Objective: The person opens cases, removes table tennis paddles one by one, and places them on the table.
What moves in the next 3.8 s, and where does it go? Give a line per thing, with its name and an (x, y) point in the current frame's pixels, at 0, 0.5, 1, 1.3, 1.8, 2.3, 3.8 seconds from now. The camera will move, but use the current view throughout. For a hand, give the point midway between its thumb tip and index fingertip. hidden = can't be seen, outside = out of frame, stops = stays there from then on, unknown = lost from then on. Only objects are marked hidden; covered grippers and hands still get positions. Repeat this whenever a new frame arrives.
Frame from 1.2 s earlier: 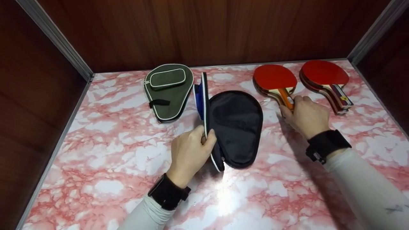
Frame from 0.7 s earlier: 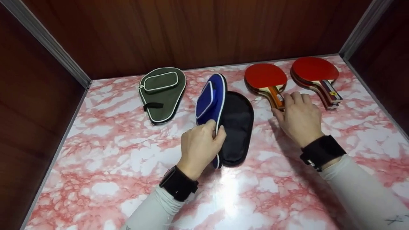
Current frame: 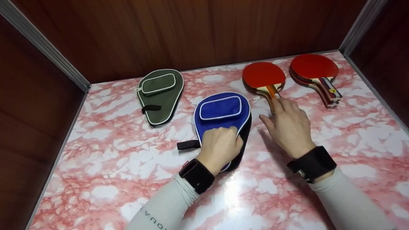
blue paddle case: (222, 125) (222, 128) (223, 131) (222, 130) (218, 117) (215, 104) hidden
left hand: (237, 136) (239, 145) (237, 166) (238, 165) (236, 148) (232, 132) unknown
right hand: (270, 106) (270, 105) (269, 104) (267, 105) (263, 108) (253, 117) unknown

